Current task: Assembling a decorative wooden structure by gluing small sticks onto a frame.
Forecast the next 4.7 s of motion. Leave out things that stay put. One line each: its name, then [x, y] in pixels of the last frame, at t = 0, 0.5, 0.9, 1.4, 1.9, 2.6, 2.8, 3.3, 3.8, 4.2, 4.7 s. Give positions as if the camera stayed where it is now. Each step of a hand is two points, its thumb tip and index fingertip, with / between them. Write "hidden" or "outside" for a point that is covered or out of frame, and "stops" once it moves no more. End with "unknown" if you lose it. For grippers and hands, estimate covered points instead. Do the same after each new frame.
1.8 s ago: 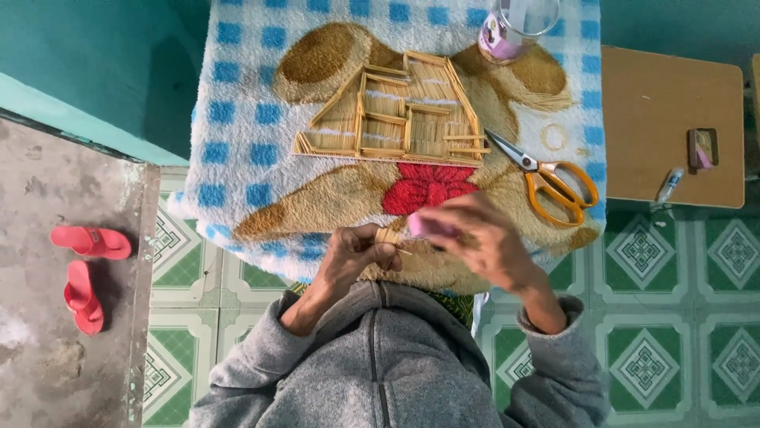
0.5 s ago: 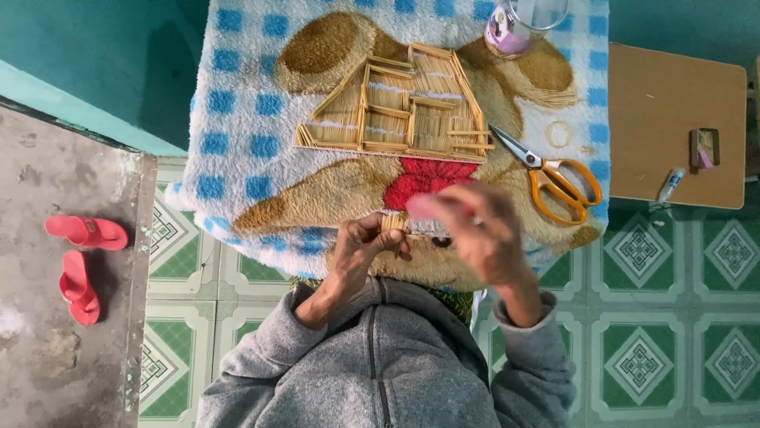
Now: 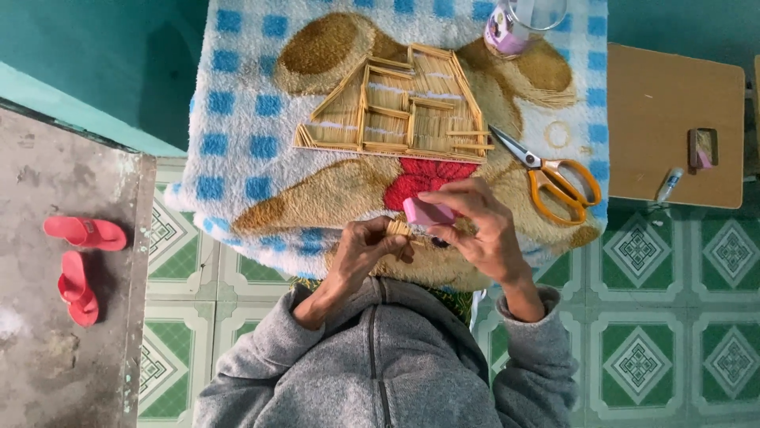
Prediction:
pink rectangular block: [427, 212] [425, 202] [416, 212] [417, 205] [421, 203] [415, 207] [418, 207] [426, 208] [430, 199] [406, 231] [423, 219]
right hand: [429, 228]/[426, 198] [420, 222]/[412, 199] [413, 227]/[405, 204] [411, 220]/[402, 198] [415, 225]/[407, 199] [414, 226]/[406, 197] [413, 227]/[405, 200] [423, 229]/[415, 200] [427, 211]/[406, 202] [421, 221]/[401, 213] [432, 219]/[416, 206]

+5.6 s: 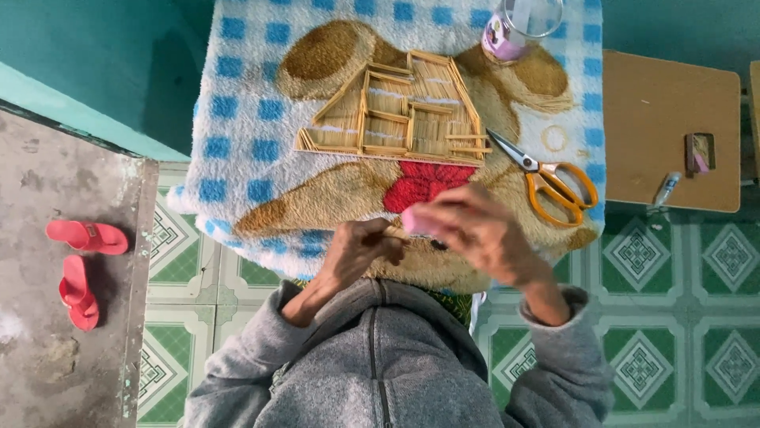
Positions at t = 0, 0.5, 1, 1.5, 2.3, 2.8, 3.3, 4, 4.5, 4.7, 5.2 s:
pink rectangular block: [424, 221] [415, 232] [472, 230] [390, 254] [414, 240] [424, 219] [396, 225] [424, 182] stops
small wooden stick panel: [397, 232] [391, 235] [373, 230] [367, 216] [359, 215] [374, 225] [384, 236] [379, 221] [381, 228] stops
left hand: [402, 248]/[398, 253] [403, 249]/[401, 254] [386, 235]/[392, 234] [376, 215]/[381, 210] [358, 209]/[364, 205] [380, 222]/[387, 228] [397, 237]/[399, 248] [386, 217]/[390, 217] [395, 221]/[393, 225] [395, 219]/[390, 227] [398, 224]/[394, 235]
right hand: [435, 231]/[419, 212] [431, 230]/[414, 217] [466, 243]/[471, 218] [398, 262]/[389, 249] [416, 246]/[421, 227] [425, 230]/[429, 207] [402, 223]/[395, 210] [387, 267]/[391, 201] [385, 260]/[388, 205] [385, 262]/[387, 205] [381, 267]/[384, 204]

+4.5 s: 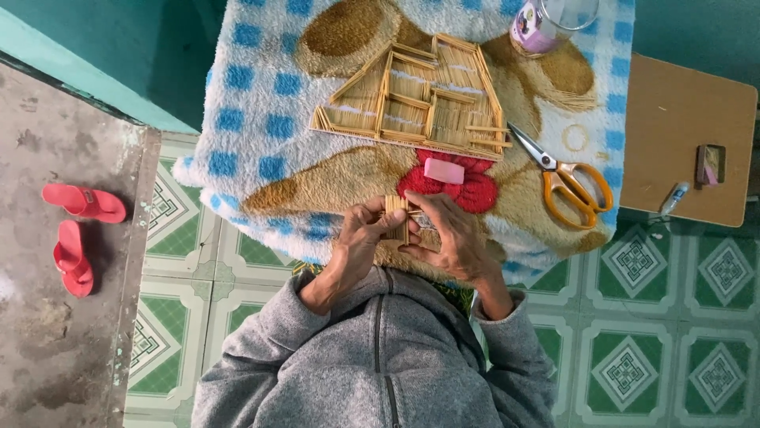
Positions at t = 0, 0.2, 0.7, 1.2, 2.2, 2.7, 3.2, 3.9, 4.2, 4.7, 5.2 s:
small wooden stick panel: [397, 214] [397, 213] [398, 215] [399, 215] [397, 215] [398, 214] [400, 216] [398, 214] [398, 214] [403, 214] [414, 217]
left hand: [412, 208]/[409, 212] [413, 206]/[406, 213] [417, 211]/[411, 222] [418, 215]/[412, 223] [417, 214]/[411, 222] [417, 214]/[417, 216] [412, 215]/[413, 219] [418, 216]/[414, 224] [420, 215]/[413, 225] [420, 221]/[421, 225] [427, 221]/[427, 224]
right hand: [398, 247]/[407, 190] [397, 249]/[405, 191] [392, 253]/[402, 189] [389, 252]/[401, 188] [396, 247]/[405, 192] [393, 244]/[406, 191] [388, 246]/[404, 192] [393, 245]/[404, 195] [395, 253]/[410, 191] [495, 188]/[499, 174] [573, 181]/[581, 170]

